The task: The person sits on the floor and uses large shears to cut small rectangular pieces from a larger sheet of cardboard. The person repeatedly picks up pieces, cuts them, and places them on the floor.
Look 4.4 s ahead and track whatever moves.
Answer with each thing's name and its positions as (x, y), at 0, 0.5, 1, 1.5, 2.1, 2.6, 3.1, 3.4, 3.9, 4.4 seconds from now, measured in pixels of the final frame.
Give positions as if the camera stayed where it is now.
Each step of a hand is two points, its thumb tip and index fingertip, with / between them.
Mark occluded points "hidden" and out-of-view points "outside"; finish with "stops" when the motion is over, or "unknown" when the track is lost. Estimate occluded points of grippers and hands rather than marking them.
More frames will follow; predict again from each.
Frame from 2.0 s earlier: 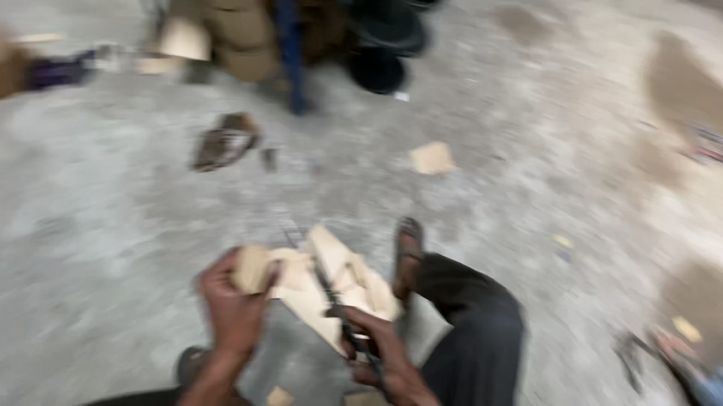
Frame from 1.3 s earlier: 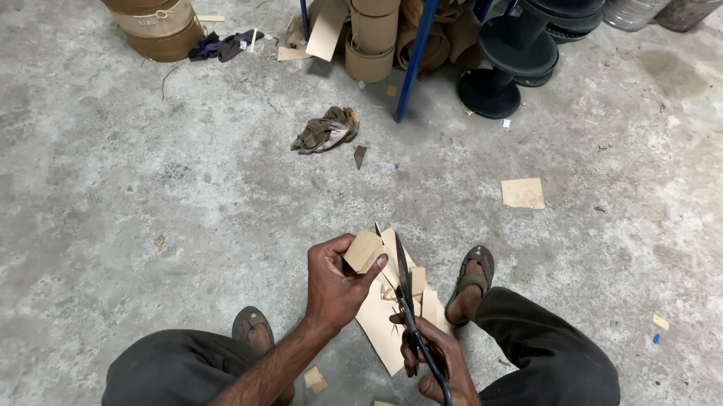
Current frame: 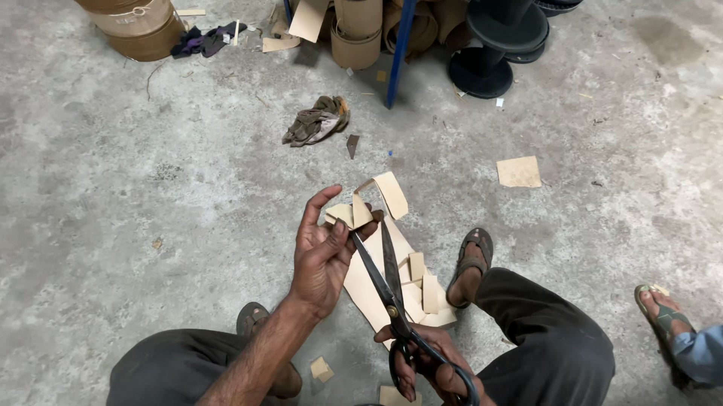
large black-handled shears: (392, 310) (404, 304) (410, 304) (401, 299) (602, 292) (612, 313) (606, 300) (595, 313) (562, 295) (534, 294)
small folded cardboard piece: (356, 211) (395, 252) (400, 250) (320, 215) (333, 299) stops
stack of wide cardboard strips: (423, 291) (423, 291) (423, 291) (423, 291) (423, 291) (423, 291) (434, 274) (428, 276) (428, 278) (411, 266)
left hand: (348, 225)/(341, 189) (386, 249)/(405, 234) (396, 254)/(414, 242) (323, 216)/(315, 204) (353, 319)/(360, 301) (426, 303)/(433, 292) (404, 307)/(426, 289) (406, 309)/(427, 286) (407, 297)/(424, 279) (407, 278)/(416, 271)
right hand: (446, 352)/(380, 335) (468, 351)/(389, 325) (459, 355)/(403, 337) (451, 353)/(399, 324) (603, 344)/(557, 317) (603, 349)/(554, 323) (640, 358)/(558, 327) (619, 365)/(543, 323) (681, 387)/(609, 321) (583, 312)/(557, 283)

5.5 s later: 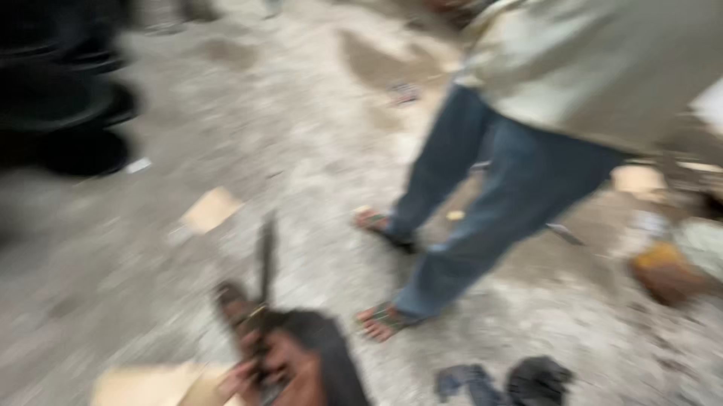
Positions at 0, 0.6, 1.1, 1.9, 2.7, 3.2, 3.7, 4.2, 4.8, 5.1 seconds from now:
large black-handled shears: (262, 314) (230, 310) (226, 315) outside (179, 343) (182, 338) outside outside outside outside
stack of wide cardboard strips: (209, 389) outside outside hidden outside outside outside outside outside outside
left hand: outside/(114, 369) outside outside outside/(207, 385) outside outside outside outside outside outside
right hand: (260, 358)/(275, 319) (198, 390)/(209, 346) (190, 395)/(206, 353) outside/(181, 398) outside/(157, 390) outside/(155, 386) outside outside outside outside

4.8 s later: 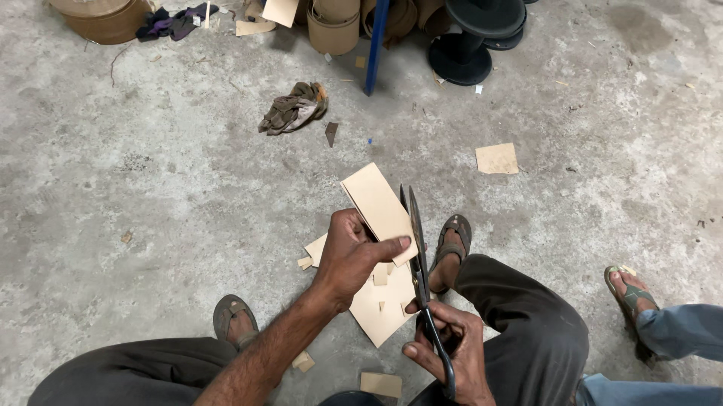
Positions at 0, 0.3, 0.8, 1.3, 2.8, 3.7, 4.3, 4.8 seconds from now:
large black-handled shears: (419, 280) (429, 281) (459, 255) (478, 243) (434, 277) (520, 253) (546, 256) (509, 252)
stack of wide cardboard strips: (378, 211) (401, 227) (416, 236) (444, 283) (399, 206) (434, 305) (456, 299) (456, 290)
left hand: (405, 237)/(403, 234) (416, 240)/(411, 251) (435, 254)/(434, 261) (454, 309)/(468, 284) (410, 221)/(409, 216) (410, 308)/(427, 298) (456, 290)/(443, 294) (440, 281)/(435, 286)
right hand: (404, 344)/(409, 312) (423, 340)/(408, 298) (431, 309)/(437, 280) (467, 307)/(453, 284) (421, 339)/(421, 304) (464, 291)/(485, 265) (480, 287)/(506, 266) (452, 299)/(477, 270)

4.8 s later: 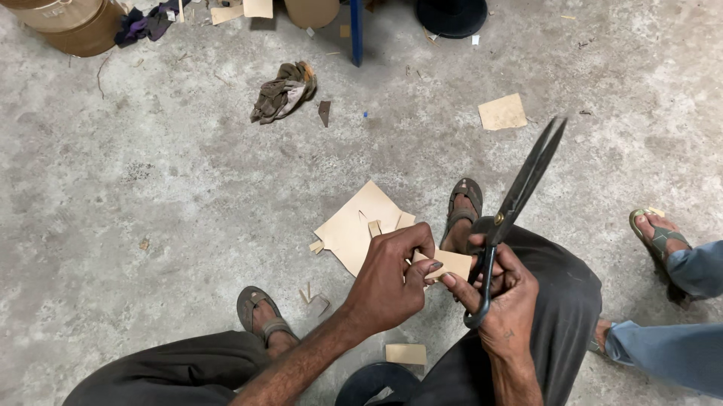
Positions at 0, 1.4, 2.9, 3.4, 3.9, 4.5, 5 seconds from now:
large black-handled shears: (502, 219) (420, 257) (440, 238) (475, 219) (469, 219) (468, 220) (483, 217)
stack of wide cardboard strips: (448, 266) (393, 214) (400, 227) (432, 280) (437, 283) (436, 285) (416, 266)
left hand: (429, 260)/(423, 266) (379, 214)/(375, 214) (403, 231)/(401, 219) (430, 302)/(459, 263) (435, 309)/(449, 267) (434, 310)/(437, 267) (414, 293)/(428, 247)
right hand: (446, 275)/(471, 241) (436, 334)/(408, 273) (420, 306)/(425, 266) (457, 281)/(452, 251) (455, 286)/(446, 253) (452, 288)/(446, 251) (450, 278)/(456, 245)

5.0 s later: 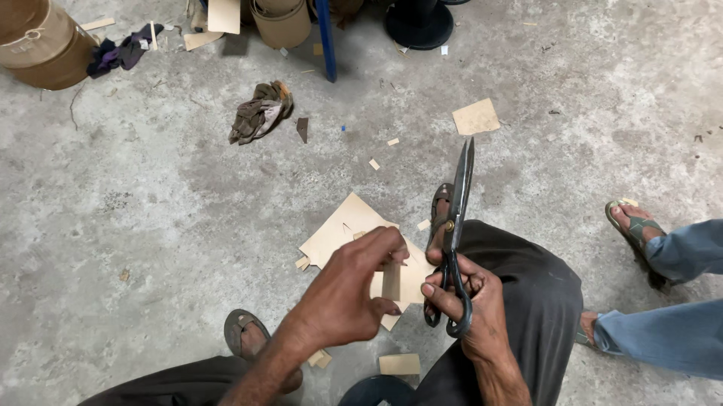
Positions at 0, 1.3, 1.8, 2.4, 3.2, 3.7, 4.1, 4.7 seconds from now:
large black-handled shears: (452, 227) hidden hidden (415, 283) (412, 274) (404, 277) (388, 285) (435, 282)
stack of wide cardboard strips: (391, 280) hidden hidden (388, 250) (379, 246) (393, 233) (376, 192) (439, 249)

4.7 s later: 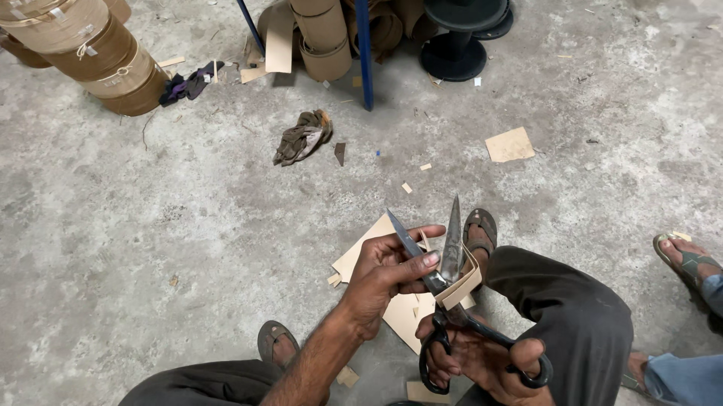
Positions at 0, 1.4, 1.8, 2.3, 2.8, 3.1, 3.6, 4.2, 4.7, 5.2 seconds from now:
large black-handled shears: (450, 307) (450, 313) (525, 266) (568, 274) (583, 297) (582, 305) (572, 296) (589, 345) (542, 251) (484, 245)
stack of wide cardboard strips: (454, 276) (325, 208) (320, 345) (320, 345) (320, 345) (320, 345) (320, 345) (320, 345) (320, 345) hidden
bunch of narrow cardboard strips: hidden (396, 256) (396, 256) (396, 256) (396, 256) (396, 256) (437, 233) (428, 234) (459, 179) (487, 201)
left hand: (434, 259)/(441, 234) (322, 235)/(313, 203) (309, 338)/(301, 310) (379, 314)/(388, 278) (395, 290)/(423, 267) (401, 285)/(422, 276) (398, 282)/(397, 283) (397, 267)/(396, 266) (390, 241)/(393, 238) (451, 264)/(453, 247)
right hand: (543, 338)/(428, 319) (518, 369)/(454, 328) (578, 330)/(506, 313) (594, 336)/(543, 312) (575, 351)/(549, 314) (573, 352)/(546, 320) (565, 353)/(538, 319) (593, 366)/(577, 343) (500, 288)/(510, 272) (464, 289)/(481, 264)

